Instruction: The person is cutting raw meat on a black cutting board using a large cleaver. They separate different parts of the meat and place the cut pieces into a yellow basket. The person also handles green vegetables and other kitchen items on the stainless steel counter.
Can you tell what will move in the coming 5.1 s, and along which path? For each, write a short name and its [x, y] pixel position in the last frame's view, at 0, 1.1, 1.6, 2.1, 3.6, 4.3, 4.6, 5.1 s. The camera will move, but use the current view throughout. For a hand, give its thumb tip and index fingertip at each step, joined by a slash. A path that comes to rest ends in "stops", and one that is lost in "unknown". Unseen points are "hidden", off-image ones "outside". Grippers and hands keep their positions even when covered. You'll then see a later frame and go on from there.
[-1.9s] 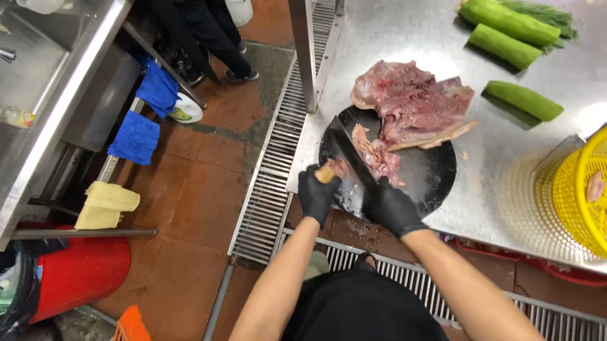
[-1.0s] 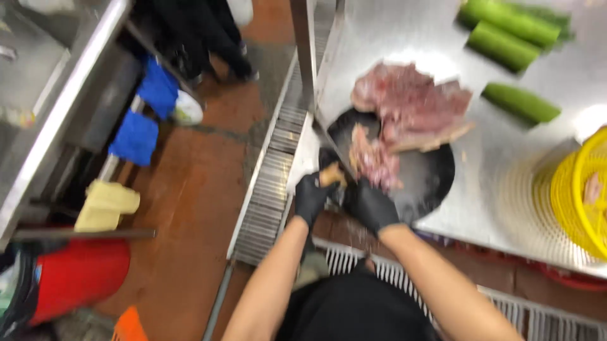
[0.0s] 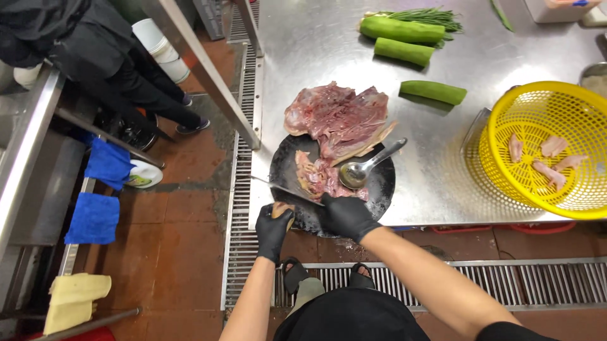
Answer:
large cleaver with wooden handle: [299, 195] [302, 209] [299, 206] [297, 203] [310, 217] [348, 199] [344, 194] [321, 167]
large metal spoon: [365, 166] [366, 166] [362, 160] outside hidden hidden hidden hidden
skin-on poultry leg piece: [283, 211] [295, 233] [292, 228] [290, 224] [288, 252] [308, 175] [290, 198] [290, 197]
left hand: [294, 211]/[278, 205] [294, 209]/[292, 212] unknown
right hand: [318, 217]/[324, 203] [374, 170]/[369, 161] [372, 167]/[376, 159] outside [337, 234]/[336, 229] [372, 228]/[369, 222] [369, 223]/[369, 216] [336, 217]/[346, 203]

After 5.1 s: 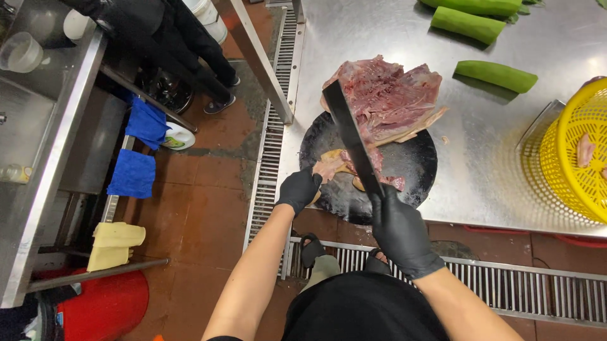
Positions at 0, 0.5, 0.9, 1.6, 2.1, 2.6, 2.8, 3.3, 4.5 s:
large cleaver with wooden handle: [358, 152] [365, 187] [392, 184] [397, 212] [450, 201] [440, 221] [402, 201] [444, 205] [577, 229]
skin-on poultry leg piece: [320, 178] [283, 181] [320, 181] [317, 186] [333, 184] hidden hidden hidden [321, 192]
pile of chopped meat pieces: [372, 169] [372, 169] [372, 169] [372, 169] [372, 169] [373, 168] [374, 168] [413, 166] [606, 181]
left hand: [322, 181]/[313, 177] [278, 161]/[287, 165] [331, 173]/[329, 159] [326, 192]/[315, 185] [341, 175]/[337, 169] [372, 195]/[356, 135] [390, 196]/[365, 153] [452, 187]/[423, 145] [328, 183]/[324, 184]
right hand: [368, 206]/[380, 192] [389, 232]/[395, 206] [412, 220]/[417, 217] [426, 243]/[431, 241] [468, 246]/[466, 241] [444, 248]/[436, 255] [402, 223]/[404, 224] [448, 232]/[438, 226] [571, 273]/[563, 262]

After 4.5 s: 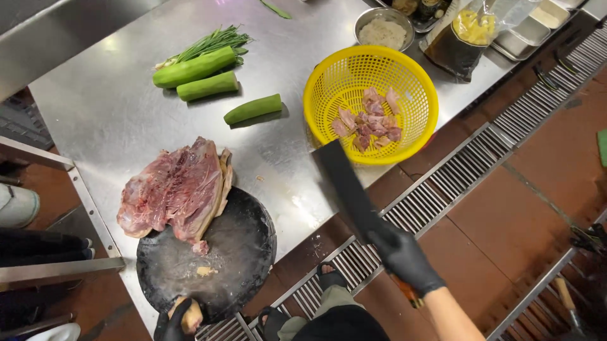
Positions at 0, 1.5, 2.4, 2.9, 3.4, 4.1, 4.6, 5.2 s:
large cleaver with wooden handle: [353, 199] [532, 173] [455, 146] [382, 175] [286, 214] [274, 241] [318, 204] [295, 228]
skin-on poultry leg piece: [187, 314] [255, 233] [255, 233] [255, 233] [255, 233] [255, 233] [255, 233] [227, 261]
small pink meat scrap: hidden hidden [386, 127] [338, 179] outside hidden hidden hidden
small round meat chunk: [200, 247] [200, 247] [200, 247] [200, 247] [200, 247] [200, 247] [236, 188] hidden
left hand: [188, 300]/[189, 299] [387, 123]/[385, 126] [386, 125]/[368, 105] [343, 170]/[339, 157] outside [227, 262]/[199, 262] [242, 195]/[238, 181] [246, 270]/[222, 246]
right hand: [369, 235]/[366, 226] [535, 207]/[534, 213] [476, 179]/[476, 187] unknown

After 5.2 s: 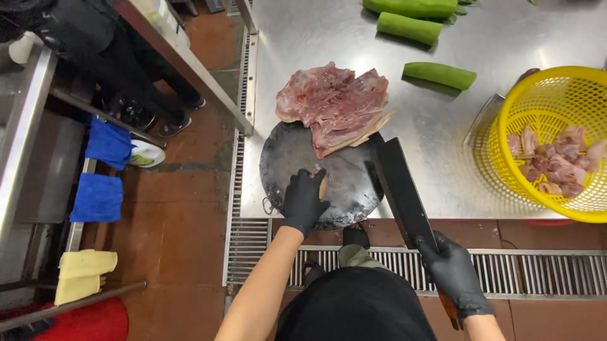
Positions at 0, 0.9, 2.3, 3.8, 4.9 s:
large cleaver with wooden handle: [408, 201] [343, 180] [304, 136] [314, 178] [293, 159]
skin-on poultry leg piece: [321, 185] [299, 176] [308, 172] [310, 185] [299, 170]
left hand: [327, 203]/[324, 171] [306, 181]/[291, 167] [309, 174]/[300, 167] [294, 114]/[275, 100] [293, 160]/[295, 166]
right hand: [419, 239]/[411, 241] [359, 214]/[366, 207] [326, 180]/[335, 173] [333, 209]/[341, 188] [320, 194]/[326, 182]

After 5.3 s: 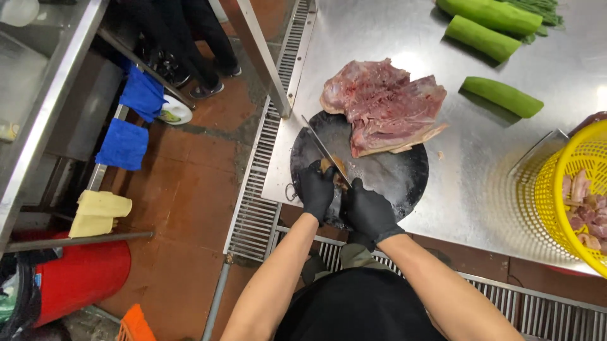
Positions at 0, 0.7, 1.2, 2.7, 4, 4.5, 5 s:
large cleaver with wooden handle: [330, 157] [332, 157] [340, 115] [330, 142] [326, 157] [356, 160] [330, 163]
skin-on poultry leg piece: [332, 168] [326, 168] [330, 171] [330, 174] [304, 186] [319, 187] [316, 192]
left hand: [333, 161]/[330, 167] [336, 171]/[321, 159] [331, 173]/[321, 165] [279, 192]/[281, 195] [309, 184]/[298, 184] [316, 200]/[322, 179] [318, 189]/[310, 184]
right hand: [348, 205]/[357, 185] [347, 198]/[360, 185] [356, 165]/[368, 162] [344, 182]/[356, 174] [339, 199]/[351, 185] [373, 200]/[383, 184] [343, 206]/[356, 195]

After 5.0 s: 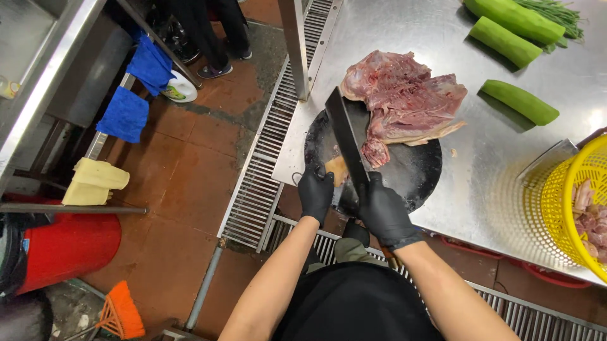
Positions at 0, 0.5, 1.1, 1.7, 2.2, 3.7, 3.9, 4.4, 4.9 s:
large cleaver with wooden handle: [350, 145] [344, 118] [342, 147] [352, 158] [334, 147] [338, 157] [326, 158] [388, 158] [559, 233]
skin-on poultry leg piece: [336, 170] [337, 173] [336, 173] [330, 166] [323, 167] [330, 173] [331, 175] [368, 163] [528, 186]
left hand: [331, 173]/[322, 168] [311, 175]/[309, 177] [347, 177]/[334, 161] [326, 172]/[320, 158] [318, 173]/[314, 176] [328, 175]/[321, 168] [331, 176]/[329, 173] [347, 172]/[348, 153] [518, 172]/[504, 166]
right hand: [359, 189]/[372, 179] [361, 175]/[370, 167] [358, 197]/[366, 170] [367, 201]/[377, 186] [344, 188]/[358, 175] [352, 196]/[363, 178] [337, 197]/[349, 178] [391, 194]/[400, 191] [527, 261]/[518, 268]

